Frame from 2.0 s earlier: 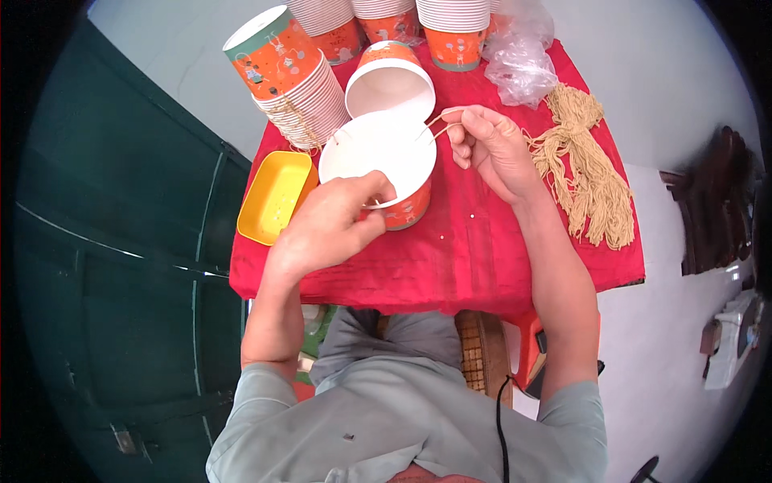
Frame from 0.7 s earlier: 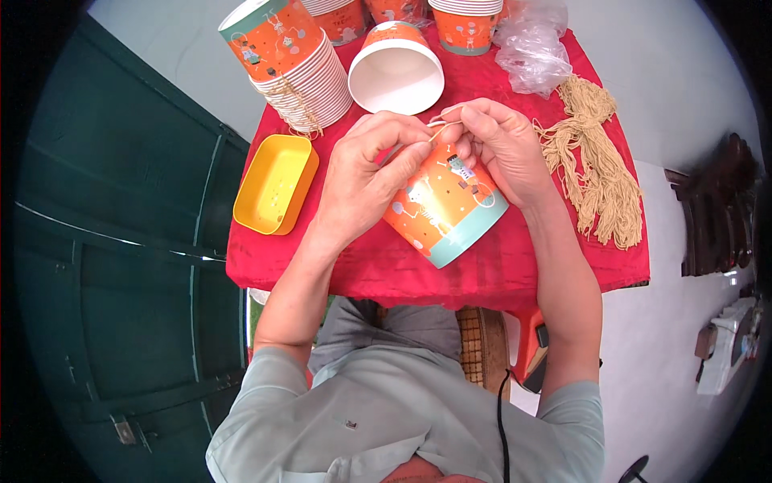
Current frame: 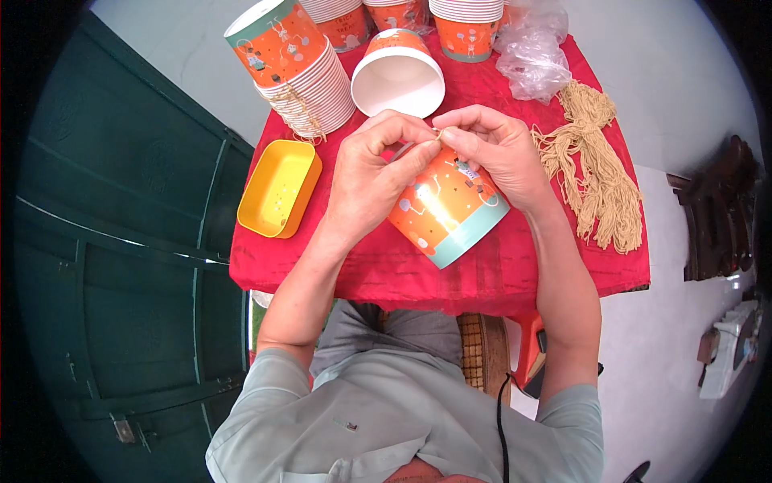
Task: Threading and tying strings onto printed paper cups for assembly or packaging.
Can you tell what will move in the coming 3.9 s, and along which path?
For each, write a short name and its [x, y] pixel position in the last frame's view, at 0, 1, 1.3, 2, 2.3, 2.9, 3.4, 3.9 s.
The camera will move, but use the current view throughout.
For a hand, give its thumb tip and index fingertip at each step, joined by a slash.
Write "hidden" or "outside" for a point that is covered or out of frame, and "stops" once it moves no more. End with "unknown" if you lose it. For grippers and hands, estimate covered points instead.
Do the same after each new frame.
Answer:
tan string: [435, 133] [443, 119] [451, 116] [452, 126] [451, 129] stops
left hand: [431, 150]/[430, 145] [443, 154]/[444, 145] [444, 156]/[442, 136] [416, 160]/[433, 148] [418, 161]/[437, 149] unknown
right hand: [450, 133]/[436, 123] [453, 128]/[444, 134] [456, 131]/[451, 132] [454, 138]/[454, 135] [452, 141]/[455, 139] [453, 140]/[457, 137] [455, 140]/[458, 136] [450, 146]/[451, 142]

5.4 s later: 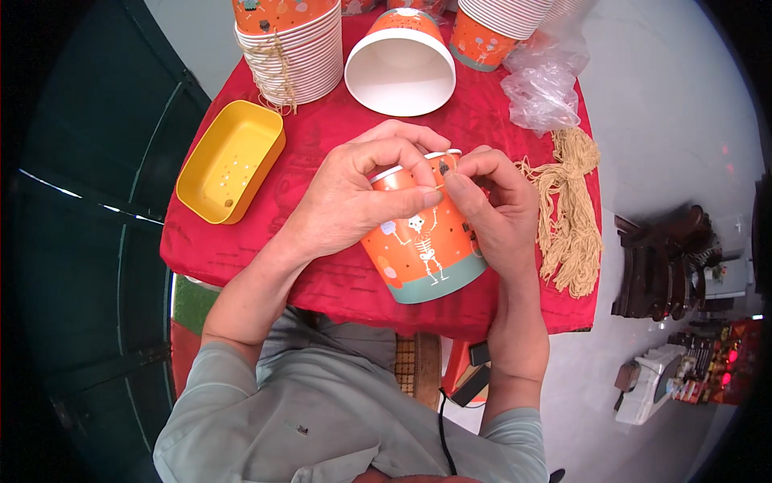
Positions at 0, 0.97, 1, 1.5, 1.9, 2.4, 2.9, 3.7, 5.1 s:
orange printed paper cup: [425, 232] [421, 231] [421, 230] [421, 235] [422, 236] [423, 237] [409, 237] [363, 235] [376, 204]
tan string: [446, 158] [462, 153] [462, 153] [470, 160] [472, 163] [466, 167] [442, 171] [416, 164] [426, 134]
left hand: [432, 202]/[427, 194] [422, 175]/[432, 172] [423, 176]/[433, 174] [425, 204]/[432, 174] [428, 207]/[436, 172] [427, 206]/[439, 175] [418, 179]/[434, 186] [403, 181]/[394, 178] [417, 141]/[420, 126]
right hand: [450, 181]/[451, 178] [459, 168]/[464, 169] [459, 168]/[464, 169] [464, 176]/[476, 182] [463, 181]/[476, 186] [455, 182]/[467, 184] [443, 187]/[452, 186] [433, 171]/[423, 167] [436, 152]/[439, 148]

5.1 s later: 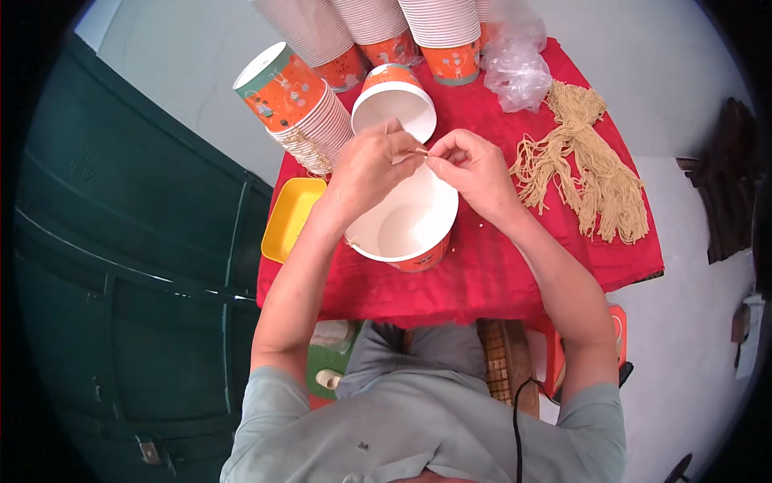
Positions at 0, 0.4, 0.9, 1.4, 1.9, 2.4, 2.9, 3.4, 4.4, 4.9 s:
orange printed paper cup: [404, 217] [397, 214] [401, 219] [406, 212] [395, 203] [400, 207] [403, 204] [398, 204] [402, 210] [398, 215]
tan string: [420, 152] [417, 159] [427, 151] [430, 157] [435, 153] [441, 161] [441, 151] [439, 155] [425, 157] [423, 162]
left hand: [416, 160]/[416, 148] [423, 163]/[425, 160] [421, 150]/[413, 144] [416, 168]/[426, 169] [418, 161]/[427, 168] [431, 164]/[440, 169] [446, 168]/[441, 177] [427, 162]/[429, 172] [422, 163]/[412, 164] [419, 165]/[416, 159]
right hand: [431, 161]/[435, 158] [431, 161]/[432, 157] [429, 156]/[432, 155] [438, 151]/[440, 146] [445, 150]/[439, 151] [448, 158]/[449, 160] [446, 152]/[448, 156] [441, 144]/[442, 152] [435, 161]/[437, 158] [430, 161]/[430, 167]

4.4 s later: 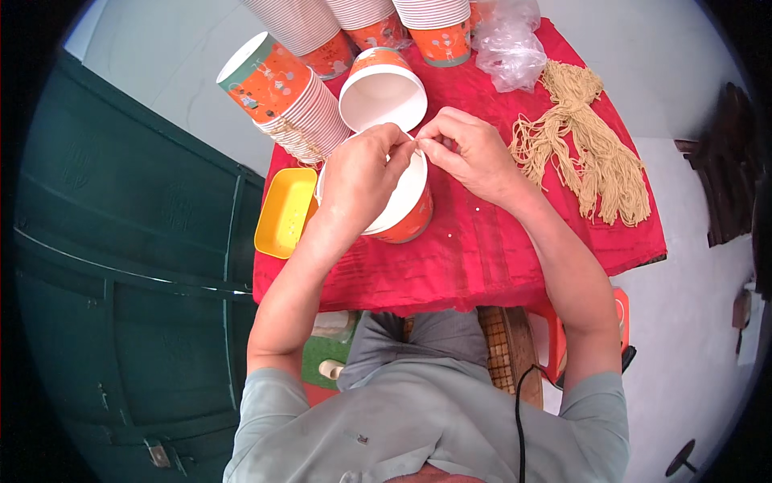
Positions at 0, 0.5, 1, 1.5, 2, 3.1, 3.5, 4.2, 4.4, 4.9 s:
orange printed paper cup: [393, 197] [389, 202] [378, 205] [373, 202] [375, 201] [379, 200] [380, 204] [378, 213] stops
tan string: [415, 141] [413, 146] [413, 155] [411, 152] [411, 148] [420, 157] [422, 162] [419, 174] [419, 177] [416, 180]
left hand: [413, 148]/[402, 149] [409, 150]/[406, 144] [403, 153]/[409, 162] [400, 147]/[408, 156] [400, 146]/[405, 160] [414, 144]/[410, 169] [419, 152]/[415, 173] [414, 167]/[406, 184] [414, 171]/[408, 186] [409, 173]/[405, 186]
right hand: [425, 145]/[428, 142] [421, 145]/[421, 151] [419, 146]/[420, 151] [414, 164]/[423, 149] [425, 147]/[428, 145] [424, 152]/[424, 164] [426, 154]/[425, 170] [420, 183]/[419, 181] stops

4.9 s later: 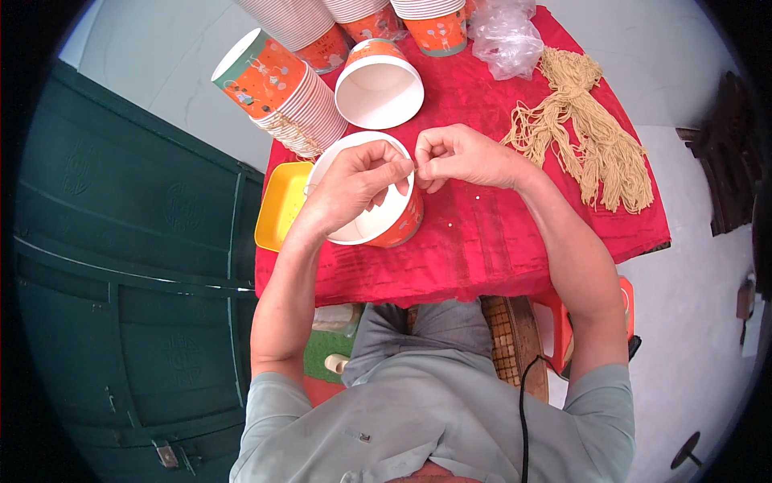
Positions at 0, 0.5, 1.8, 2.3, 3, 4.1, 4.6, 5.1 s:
orange printed paper cup: [374, 209] [374, 209] [387, 200] [358, 178] [384, 158] [385, 153] [390, 154] [391, 154]
tan string: [414, 169] [414, 167] [424, 150] [329, 176] [421, 190] [422, 186] [427, 182] [421, 184]
left hand: [407, 163]/[403, 176] [408, 160]/[402, 175] [421, 156]/[427, 172] [419, 193]/[410, 192] [410, 187]/[405, 183] [419, 195]/[418, 185] [418, 195]/[415, 191] [413, 193]/[411, 195]
right hand: [420, 172]/[421, 173] [424, 165]/[418, 162] [436, 170]/[439, 164] [426, 194]/[428, 189] [435, 194]/[435, 189] [431, 187]/[431, 179] [436, 177]/[436, 169] [434, 190]/[432, 183]

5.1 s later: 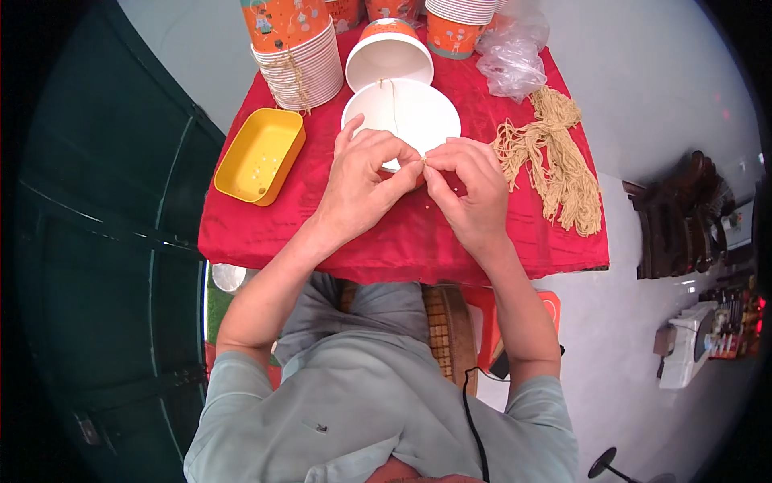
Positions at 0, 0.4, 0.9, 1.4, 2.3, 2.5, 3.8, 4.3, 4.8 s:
tan string: [423, 162] [427, 166] [428, 158] [435, 162] stops
left hand: [416, 167]/[410, 169] [416, 167]/[410, 167] [417, 162]/[411, 162] [425, 162]/[414, 164] [427, 173]/[421, 165] [424, 170]/[423, 162] [430, 168]/[424, 170] [429, 164]/[426, 170] [427, 151]/[418, 156]
right hand: [433, 171]/[436, 163] [435, 171]/[439, 163] [433, 168]/[440, 160] [442, 169]/[447, 161] [442, 174]/[447, 168] [445, 174]/[450, 166] [440, 178]/[448, 169] [445, 173]/[451, 167] [453, 179]/[459, 176]

